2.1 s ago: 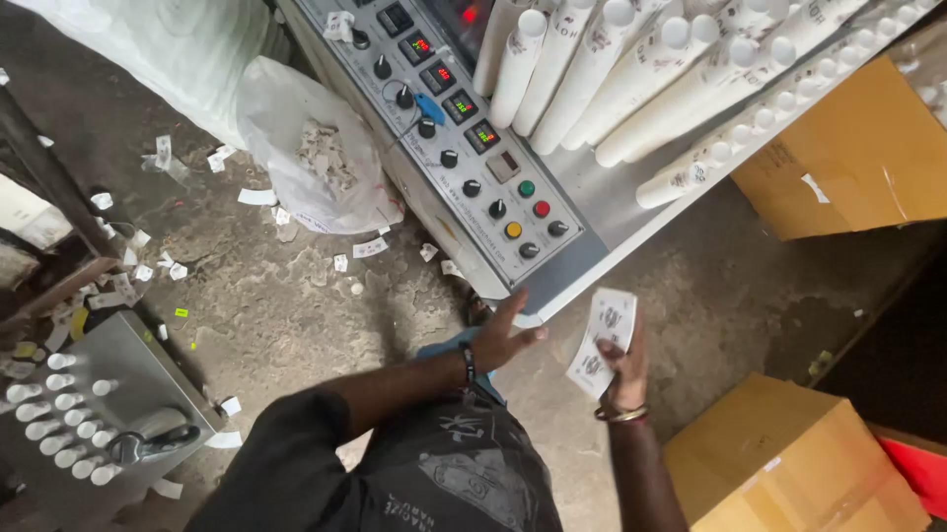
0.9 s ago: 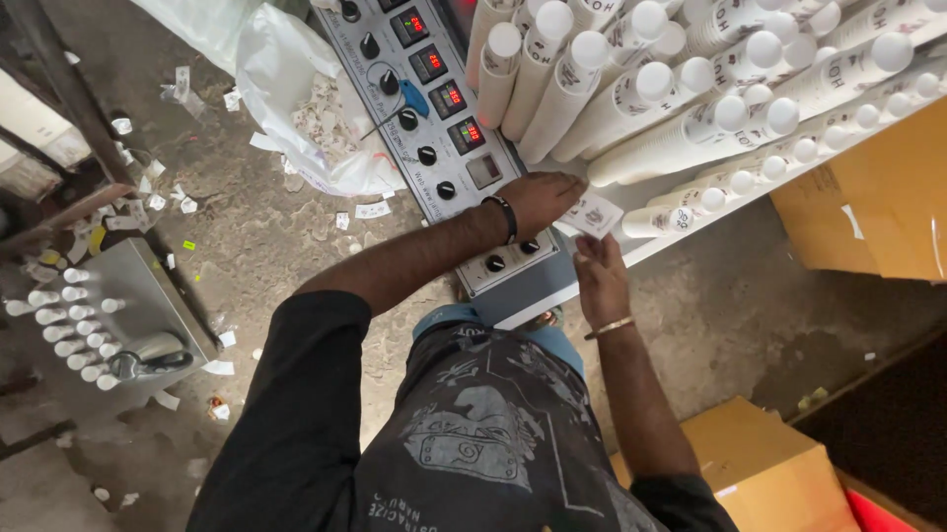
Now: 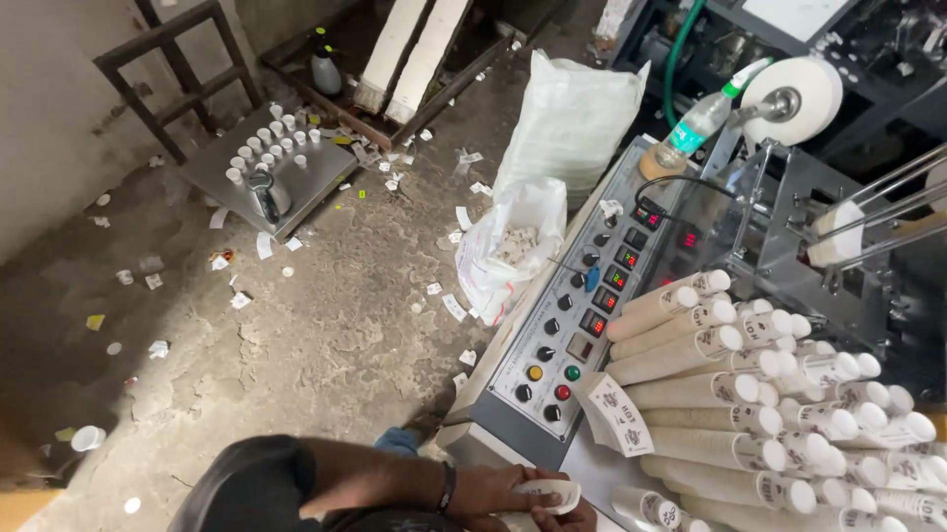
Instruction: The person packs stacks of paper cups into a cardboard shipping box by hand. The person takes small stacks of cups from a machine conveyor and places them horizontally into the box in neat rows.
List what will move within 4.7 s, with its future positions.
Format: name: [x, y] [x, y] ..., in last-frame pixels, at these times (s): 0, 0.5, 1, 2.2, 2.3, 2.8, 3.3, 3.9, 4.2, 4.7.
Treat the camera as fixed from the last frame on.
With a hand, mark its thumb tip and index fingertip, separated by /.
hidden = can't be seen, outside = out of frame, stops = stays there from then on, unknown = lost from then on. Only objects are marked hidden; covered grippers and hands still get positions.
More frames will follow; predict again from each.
bundle of printed paper cup blanks: [547, 494] [529, 462] hidden [490, 417] [490, 417] [490, 417] [510, 426] [498, 417] stops
thin bunch of paper cup blanks: hidden hidden hidden [562, 494] [551, 497] [532, 505] hidden hidden hidden hidden
thin bunch of paper cup blanks: hidden hidden hidden hidden hidden hidden hidden [625, 418] [618, 438] [641, 421]
left hand: [554, 507]/[566, 500] [510, 491]/[492, 474] [557, 440]/[596, 416] outside/[564, 501] outside/[561, 502] outside/[486, 515] [474, 424]/[493, 409] [593, 414]/[637, 390] [589, 468]/[635, 437] [610, 426]/[615, 395]
right hand: [536, 506]/[541, 471] [523, 453]/[520, 440] [475, 458]/[494, 429] [553, 503]/[565, 463] [545, 510]/[547, 475] [523, 488]/[518, 478] [478, 482]/[502, 429] [553, 462]/[563, 446] [668, 446]/[630, 424] [716, 450]/[661, 416]

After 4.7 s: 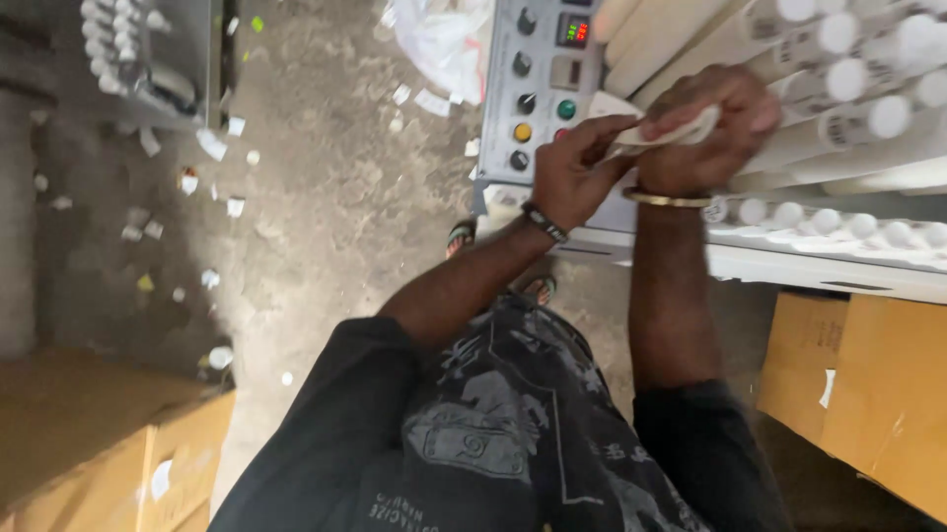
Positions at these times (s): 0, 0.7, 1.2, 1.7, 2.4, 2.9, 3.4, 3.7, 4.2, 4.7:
bundle of printed paper cup blanks: [506, 201] [506, 201] [506, 201] [517, 211] [531, 224] [519, 214] [506, 203] [506, 203] [506, 203] [533, 219]
thin bunch of paper cup blanks: hidden hidden [614, 161] [653, 102] hidden hidden hidden hidden hidden hidden
thin bunch of paper cup blanks: hidden hidden hidden hidden hidden hidden [651, 122] [604, 162] [663, 115] hidden
left hand: [631, 157]/[627, 116] [601, 153]/[645, 109] [596, 210]/[631, 166] [640, 138]/[630, 89] [509, 231]/[522, 198] [545, 210]/[574, 169] [612, 152]/[643, 67] [600, 223]/[621, 174] [638, 135]/[635, 108] [514, 232]/[527, 198]
right hand: [777, 125]/[691, 113] [528, 242]/[536, 195] [635, 128]/[622, 135] [658, 60]/[640, 69] [532, 244]/[545, 202] [522, 254]/[536, 212] [656, 193]/[650, 179] [647, 125]/[610, 136] [838, 96]/[705, 119] [548, 232]/[553, 212]

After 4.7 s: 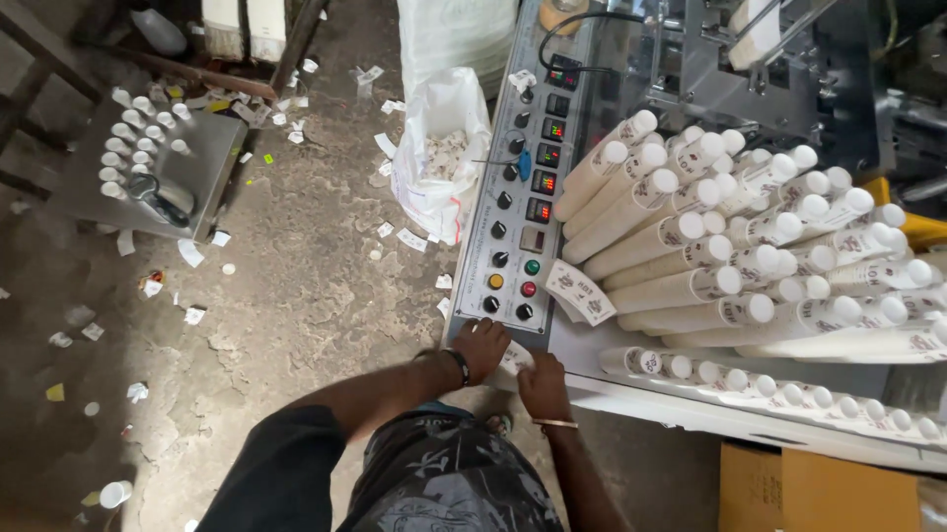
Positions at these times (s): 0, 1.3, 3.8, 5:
bundle of printed paper cup blanks: [511, 356] [493, 339] hidden hidden
bundle of printed paper cup blanks: hidden hidden [592, 294] [593, 396]
left hand: [491, 366]/[504, 336] [472, 337]/[488, 318] [569, 308]/[587, 260] [570, 459]/[598, 390]
right hand: [522, 369]/[527, 351] [519, 357]/[511, 324] unknown

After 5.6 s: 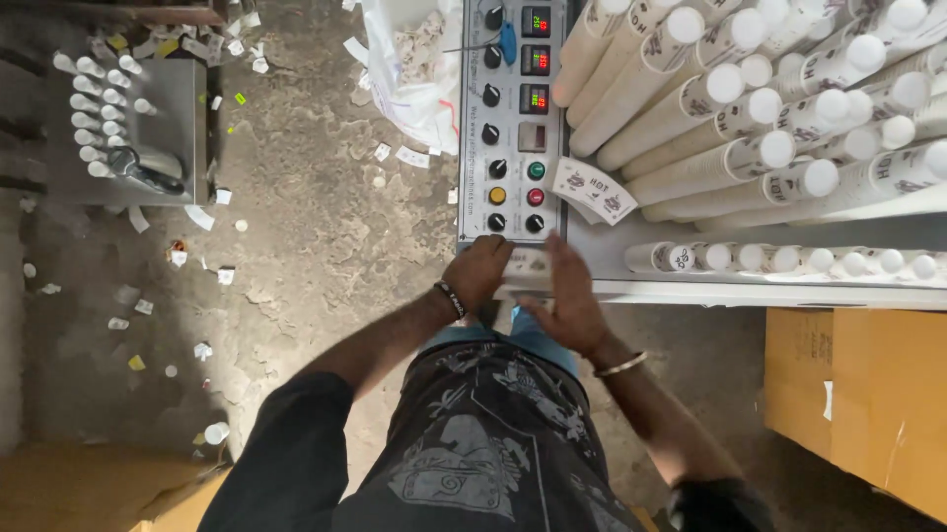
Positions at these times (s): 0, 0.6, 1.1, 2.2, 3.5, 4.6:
bundle of printed paper cup blanks: [525, 267] [490, 263] stops
left hand: [518, 282]/[522, 249] [574, 226]/[598, 175] [588, 256]/[585, 187] [566, 196]/[594, 171] [579, 202]/[572, 169] [567, 186]/[599, 155]
right hand: [528, 304]/[550, 243] [632, 229]/[608, 221] [669, 173]/[620, 181] [535, 274]/[540, 244] [698, 145]/[626, 150] [522, 291]/[526, 250]

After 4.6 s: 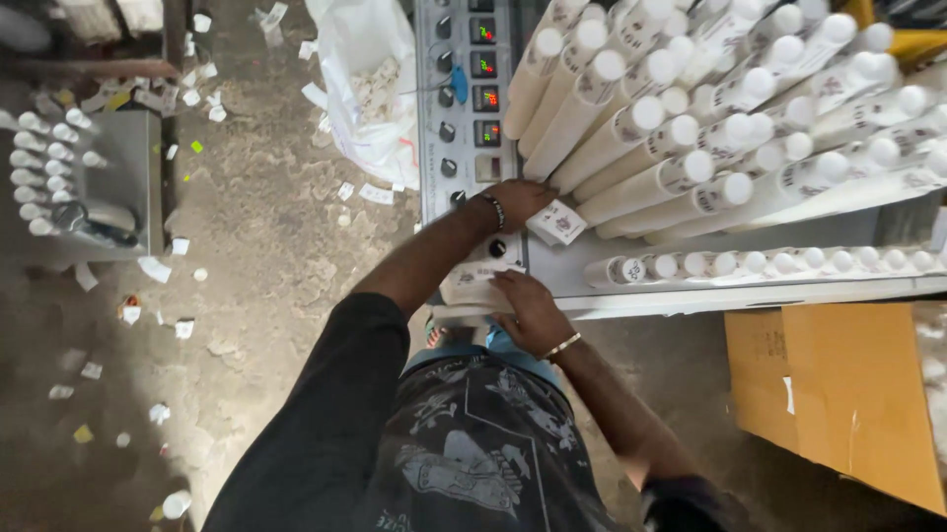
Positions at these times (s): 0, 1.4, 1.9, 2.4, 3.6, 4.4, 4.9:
bundle of printed paper cup blanks: [479, 281] hidden [499, 289] [487, 312] [474, 284] [491, 295] outside
left hand: [531, 213]/[557, 182] [554, 201]/[545, 182] [466, 297]/[477, 267] [476, 334]/[500, 282] [471, 296]/[463, 272] [480, 306]/[470, 283] [524, 210]/[546, 176]
right hand: [498, 317]/[498, 277] [640, 147]/[595, 159] [510, 296]/[519, 271] [493, 305]/[502, 317] [486, 295]/[478, 256] [500, 310]/[498, 278] unknown

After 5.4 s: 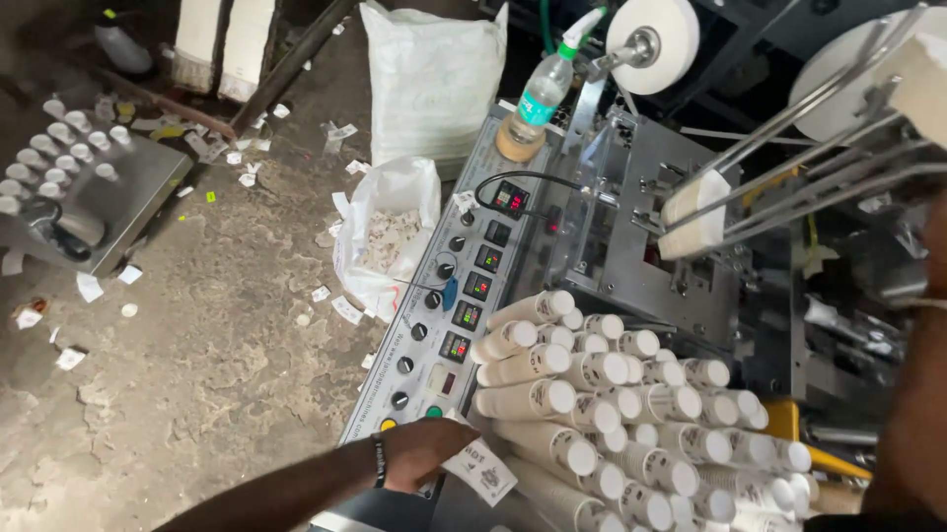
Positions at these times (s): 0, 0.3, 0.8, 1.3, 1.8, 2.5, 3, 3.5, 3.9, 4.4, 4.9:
bundle of printed paper cup blanks: [917, 74] [709, 219] [709, 219] hidden hidden hidden hidden hidden hidden hidden hidden
bundle of printed paper cup blanks: [479, 467] [453, 469] outside outside outside outside stops
left hand: [437, 471]/[478, 433] [419, 496]/[440, 433] outside outside outside [458, 475]/[480, 466] outside outside [438, 488]/[467, 469] outside outside
right hand: [846, 210]/[872, 182] [764, 262]/[779, 248] outside outside outside outside outside outside outside outside outside

